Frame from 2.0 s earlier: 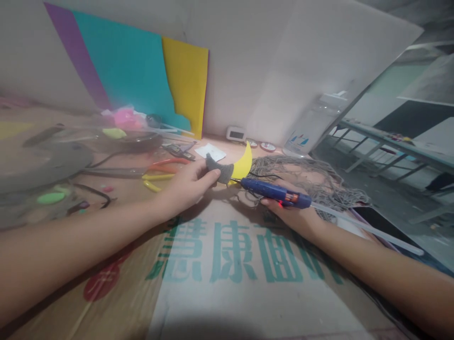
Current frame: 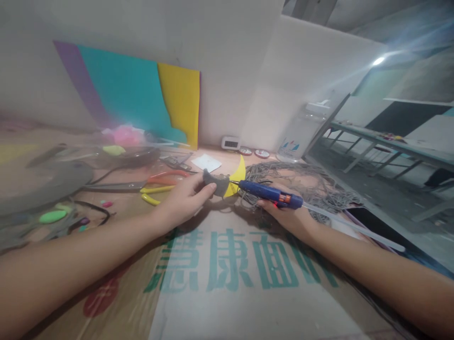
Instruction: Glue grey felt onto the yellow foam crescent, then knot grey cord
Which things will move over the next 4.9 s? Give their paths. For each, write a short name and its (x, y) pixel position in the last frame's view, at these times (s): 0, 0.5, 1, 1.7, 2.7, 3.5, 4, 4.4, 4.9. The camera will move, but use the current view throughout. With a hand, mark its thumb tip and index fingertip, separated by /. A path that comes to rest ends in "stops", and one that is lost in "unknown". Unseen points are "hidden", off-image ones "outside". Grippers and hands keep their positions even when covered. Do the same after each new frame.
blue hot glue gun: (270, 194) (271, 192) (274, 193) hidden (219, 147) stops
yellow foam crescent with grey felt: (228, 186) (229, 187) (231, 188) (232, 191) (235, 196) (222, 148) (223, 183) (231, 196) (233, 201)
left hand: (217, 185)/(211, 193) (217, 186)/(212, 194) (217, 187)/(211, 195) (218, 188)/(213, 198) (218, 194)/(219, 199) (207, 153)/(200, 165) (213, 181)/(206, 193) (219, 193)/(213, 203) (220, 197)/(216, 204)

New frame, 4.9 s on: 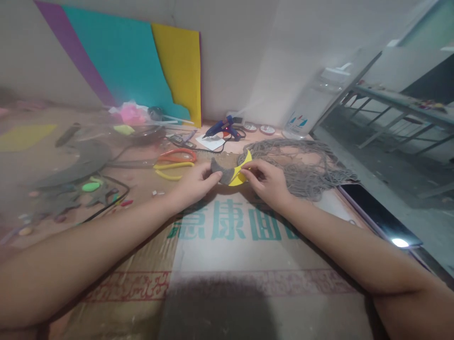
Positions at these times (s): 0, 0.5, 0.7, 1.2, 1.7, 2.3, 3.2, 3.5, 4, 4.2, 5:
yellow foam crescent with grey felt: (233, 177) (234, 180) (235, 181) (235, 184) (238, 177) (233, 179) (236, 192) (243, 199) (230, 166) (231, 165) (239, 165)
left hand: (222, 173)/(218, 179) (224, 176)/(219, 182) (224, 177)/(220, 184) (224, 179)/(220, 185) (227, 183)/(225, 149) (223, 169)/(224, 172) (224, 173)/(225, 179) (230, 177)/(230, 185) (219, 158)/(212, 164) (221, 161)/(214, 165) (225, 172)/(218, 147)
right hand: (243, 171)/(241, 171) (242, 171)/(240, 171) (243, 171)/(239, 172) (241, 173)/(239, 174) (245, 168)/(243, 170) (243, 169)/(241, 171) (243, 173)/(246, 178) (239, 178)/(242, 182) (255, 157)/(245, 163) (255, 158)/(252, 153) (252, 158)/(250, 167)

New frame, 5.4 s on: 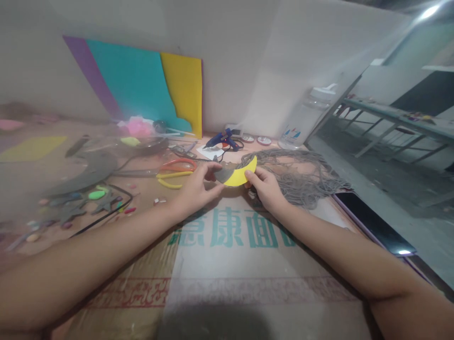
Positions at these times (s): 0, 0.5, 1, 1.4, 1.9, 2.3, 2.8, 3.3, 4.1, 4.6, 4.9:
yellow foam crescent with grey felt: (235, 177) (235, 174) (235, 174) (235, 175) (235, 174) (235, 174) (233, 181) (227, 184) (228, 186) stops
left hand: (221, 185)/(220, 168) (220, 182)/(220, 170) (220, 183)/(220, 170) (220, 184)/(219, 170) (221, 184)/(219, 169) (221, 183)/(219, 170) (218, 170)/(216, 184) (220, 174)/(213, 181) (223, 180)/(220, 187) (224, 182)/(221, 188) (225, 184)/(219, 193)
right hand: (245, 170)/(246, 179) (243, 173)/(246, 184) (242, 174)/(246, 186) (240, 175)/(245, 187) (238, 177)/(243, 184) (238, 178)/(242, 183) (239, 188)/(241, 189) (238, 184)/(236, 175) (235, 185)/(235, 178) (229, 193)/(226, 186) (231, 189)/(229, 191)

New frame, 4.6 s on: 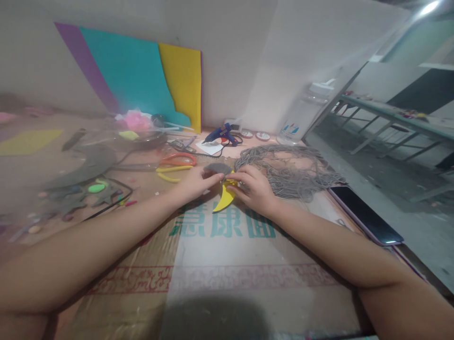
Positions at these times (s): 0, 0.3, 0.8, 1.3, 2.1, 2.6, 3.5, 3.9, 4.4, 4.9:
left hand: (224, 176)/(221, 182) (224, 178)/(218, 186) (224, 177)/(218, 186) (222, 174)/(218, 182) (222, 173)/(220, 179) (223, 172)/(218, 181) (223, 171)/(221, 172) (218, 167)/(220, 170) (216, 169)/(215, 176) (217, 172)/(217, 176)
right hand: (229, 186)/(226, 179) (231, 182)/(229, 184) (250, 164)/(249, 169) (246, 168)/(244, 167) (241, 170)/(237, 172) (234, 177)/(236, 185) (237, 174)/(239, 184) (241, 173)/(239, 169) (244, 168)/(248, 175) (230, 141)/(230, 132)

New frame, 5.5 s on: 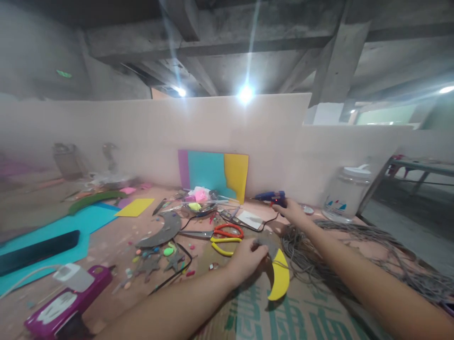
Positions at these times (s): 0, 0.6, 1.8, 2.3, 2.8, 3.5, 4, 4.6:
blue hot glue gun: (272, 197) (306, 239) (315, 241) (310, 255) (313, 250) (309, 255) stops
yellow foam crescent with grey felt: (277, 259) (278, 253) stops
left hand: (267, 250)/(266, 256) (267, 244)/(264, 253) (265, 242)/(264, 252) stops
right hand: (274, 206)/(276, 207) (289, 245)/(289, 247) (308, 249)/(309, 255) (304, 266)/(311, 263) (306, 260)/(309, 256) (303, 266)/(315, 264) stops

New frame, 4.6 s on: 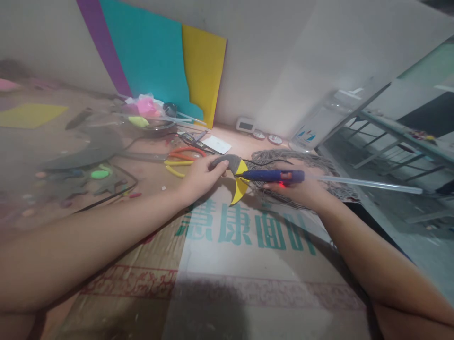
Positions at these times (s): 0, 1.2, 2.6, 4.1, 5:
blue hot glue gun: (273, 177) (275, 173) (279, 169) (229, 133) (238, 135)
yellow foam crescent with grey felt: (240, 172) (240, 172) (241, 176) (243, 181) (242, 174)
right hand: (262, 184)/(272, 183) (265, 182)/(274, 181) (268, 176)/(281, 177) (227, 134)/(228, 141) (246, 142)/(249, 144)

